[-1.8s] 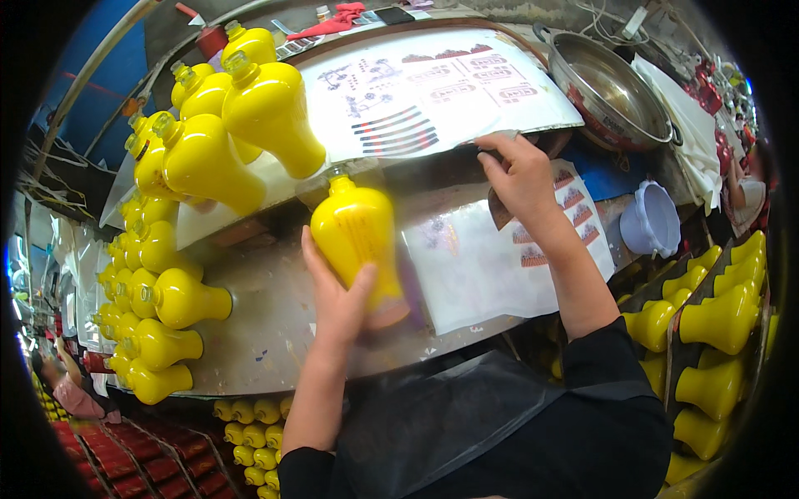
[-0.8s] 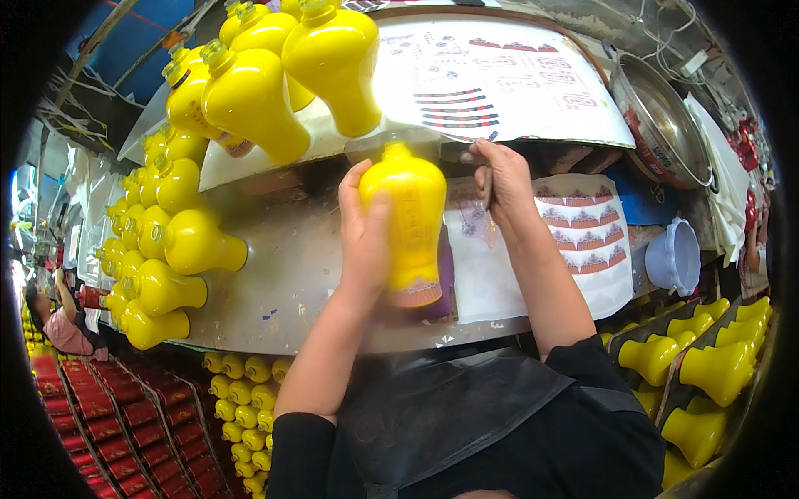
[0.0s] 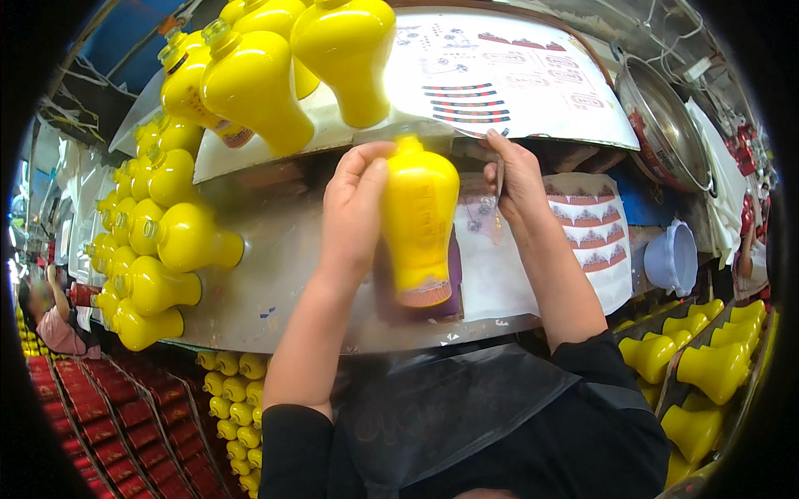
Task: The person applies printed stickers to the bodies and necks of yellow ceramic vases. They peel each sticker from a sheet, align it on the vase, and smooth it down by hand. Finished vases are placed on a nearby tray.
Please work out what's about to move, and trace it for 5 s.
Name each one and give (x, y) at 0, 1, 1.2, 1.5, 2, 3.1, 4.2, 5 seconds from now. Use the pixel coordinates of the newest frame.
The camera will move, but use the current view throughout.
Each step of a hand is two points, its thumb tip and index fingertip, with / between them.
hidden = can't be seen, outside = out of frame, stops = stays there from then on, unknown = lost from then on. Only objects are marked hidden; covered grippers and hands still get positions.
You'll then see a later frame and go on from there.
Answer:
yellow vase with printed decals: (418, 218) (421, 219) (421, 219) (421, 219) (416, 217) (426, 246) stops
narrow dark sticker strip: (472, 133) (485, 126) (484, 128) (462, 126) (415, 146) (437, 195) (440, 185) (436, 195)
brown flat scraper: (499, 181) (512, 191) (540, 196) (545, 192) (470, 208) (495, 266) (496, 260) (497, 267)
left hand: (382, 164)/(395, 153) (379, 145)/(398, 134) (425, 117)/(449, 111) (423, 130)/(433, 147) (387, 143)/(385, 158) (397, 190)/(388, 194) (398, 187)/(386, 192) (397, 195)/(386, 200)
right hand: (491, 129)/(486, 149) (503, 126)/(499, 138) (491, 115)/(491, 128) (478, 114)/(471, 132) (439, 139)/(437, 157) (469, 187)/(457, 186) stops

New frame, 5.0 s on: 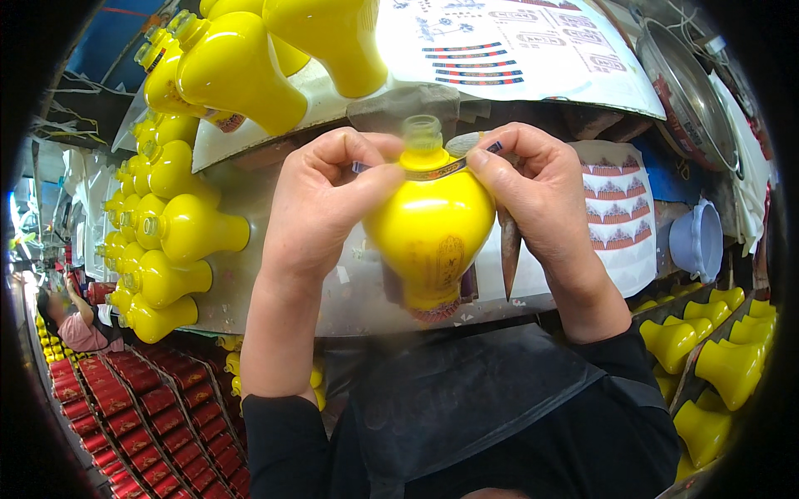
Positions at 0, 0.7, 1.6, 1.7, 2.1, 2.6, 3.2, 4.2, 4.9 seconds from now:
yellow vase with printed decals: (429, 225) (435, 234) (435, 240) (437, 240) (437, 241) (435, 244) (438, 250) (445, 263) (437, 259)
narrow dark sticker strip: (431, 172) (436, 191) (432, 194) (435, 196) (437, 200) (431, 202) (442, 217) (449, 229) (439, 235)
brown flat scraper: (509, 251) (523, 244) (527, 252) (528, 257) (530, 261) (531, 264) (536, 279) (536, 290) (528, 299)
left hand: (393, 171)/(381, 178) (407, 187)/(393, 193) (396, 193)/(394, 184) (396, 192)/(397, 184) (403, 192)/(399, 185) (402, 194)/(404, 183) (410, 189)/(414, 185) (400, 236)/(420, 206) (409, 232)/(452, 184)
right hand: (471, 153)/(467, 157) (466, 155)/(460, 133) (459, 190)/(457, 168) (464, 191)/(472, 180) (469, 189)/(474, 181) (458, 204)/(449, 162) (467, 224)/(455, 180) (473, 235)/(462, 186) (465, 238)/(463, 179)

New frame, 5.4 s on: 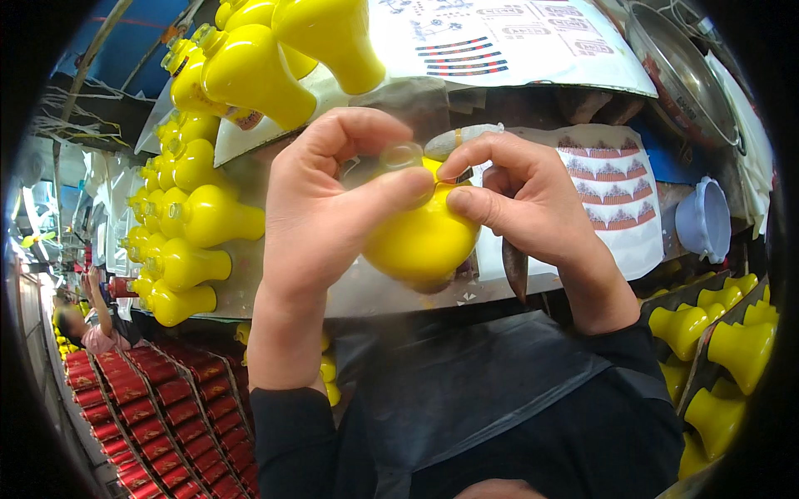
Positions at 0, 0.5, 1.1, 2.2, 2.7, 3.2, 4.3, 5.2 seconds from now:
yellow vase with printed decals: (421, 228) (416, 236) (408, 236) (390, 212) (391, 213) (385, 215) (383, 209) (375, 216)
narrow dark sticker strip: (437, 187) (427, 206) (415, 211) (367, 165) (369, 163) (361, 175) (353, 159) (348, 195)
brown flat scraper: (514, 264) (500, 274) (494, 275) (458, 229) (453, 234) (453, 239) (443, 227) (459, 268)
left hand: (419, 173)/(400, 138) (410, 208)/(385, 172) (396, 218)/(374, 197) (355, 174)/(331, 137) (360, 166)/(329, 148) (344, 193)/(325, 153) (345, 160)/(322, 142) (337, 186)/(321, 170)
right hand: (450, 197)/(448, 177) (444, 198)/(442, 188) (442, 184)/(427, 164) (382, 154)/(388, 150) (383, 157)/(390, 151) (383, 163)/(390, 156) (376, 148)/(384, 144) (407, 200)/(366, 183)

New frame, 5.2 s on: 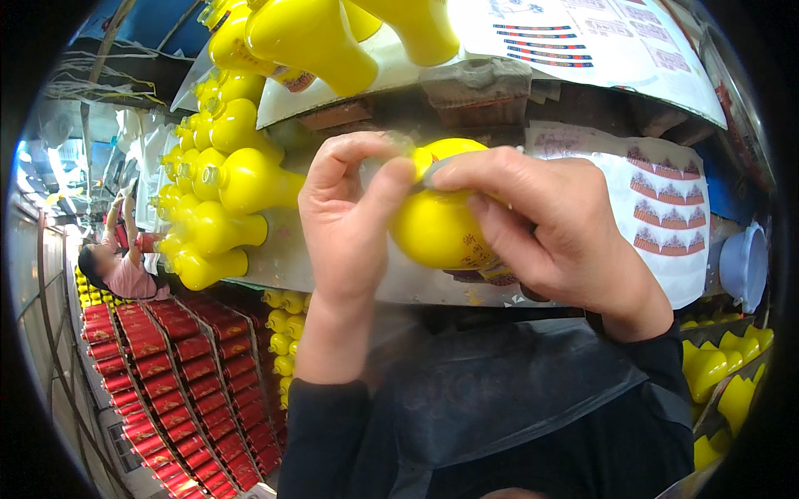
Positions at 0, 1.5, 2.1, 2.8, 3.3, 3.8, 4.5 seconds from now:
yellow vase with printed decals: (447, 212) (350, 329) (365, 337) (359, 365) (360, 367) (366, 345) (376, 316)
narrow dark sticker strip: (418, 183) hidden hidden hidden hidden (378, 304) (385, 290)
brown flat scraper: (534, 289) hidden (457, 364) (454, 355) (455, 341) (456, 362) (451, 373)
left hand: (403, 169)/(386, 148) (361, 294)/(340, 290) (373, 293)/(354, 289) (369, 309)/(351, 304) (362, 300)/(354, 303) (367, 299)/(359, 292) (394, 293)/(353, 244)
right hand: (486, 200)/(445, 174) (404, 304)/(379, 311) (401, 293)/(388, 257) (373, 291)/(360, 260) (355, 278)/(350, 252) (399, 290)/(389, 265) (428, 312)/(418, 288)

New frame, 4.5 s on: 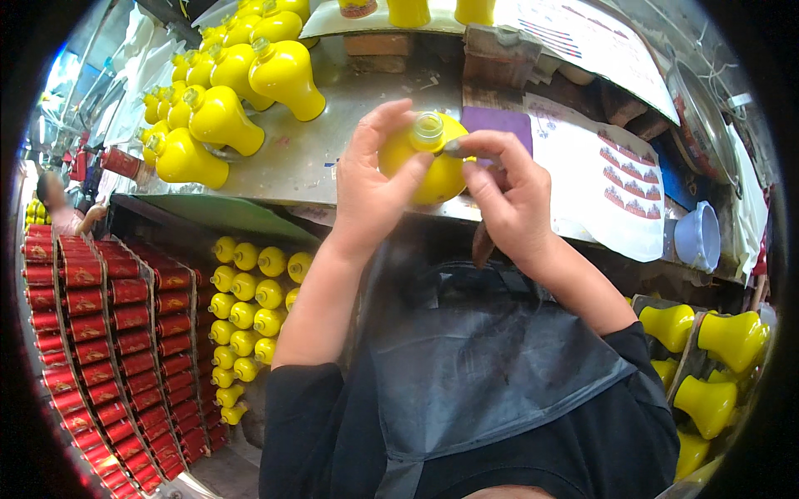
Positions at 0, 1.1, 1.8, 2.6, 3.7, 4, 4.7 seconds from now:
yellow vase with printed decals: (424, 160) (431, 152) (270, 246) (328, 283) (329, 276) stops
plain yellow vase: (286, 77) (286, 77) (286, 77) (286, 77) (286, 77) (286, 77) (454, 61)
narrow dark sticker strip: (427, 151) (442, 150) (268, 228) hidden hidden hidden hidden
brown flat scraper: (482, 243) (518, 212) (539, 184) (530, 184) (501, 208) (556, 223) (582, 200)
left hand: (430, 161)/(405, 107) (444, 165)/(425, 111) (250, 214)/(249, 213) (331, 282)/(333, 288) (232, 199)/(230, 190) (275, 55)/(247, 46) outside
right hand: (467, 172)/(463, 145) (491, 141)/(479, 119) (500, 102)/(482, 101) (492, 114)/(481, 117) (479, 128)/(448, 161) (520, 162)/(504, 173) (568, 131)/(555, 123)

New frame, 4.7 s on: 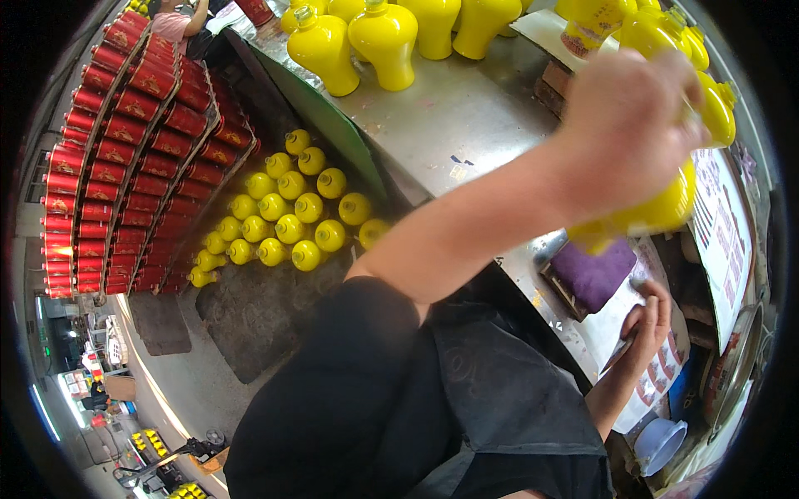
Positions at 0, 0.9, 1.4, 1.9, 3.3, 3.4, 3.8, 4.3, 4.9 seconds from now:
plain yellow vase: (643, 193) (619, 231) (617, 228) (617, 228) (617, 221) (617, 222) (617, 223) (616, 222) (616, 209)
brown flat scraper: (617, 353) (589, 322) (598, 317) (601, 317) (595, 317) (596, 317) (601, 318) (593, 326) hidden
left hand: (694, 131)/(680, 96) (634, 240)/(632, 172) (631, 220)/(624, 200) (631, 245)/(628, 191) (627, 247)/(617, 173) (630, 243)/(619, 173) (623, 245)/(622, 172) (624, 249)/(626, 189) (621, 244)/(618, 186)
right hand: (652, 296)/(649, 278) (616, 268)/(641, 255) (616, 268)/(659, 250) (628, 257)/(648, 237) (623, 264)/(640, 242) (622, 265)/(642, 247) (618, 269)/(651, 247) (613, 279)/(635, 257) (604, 360)/(612, 353)

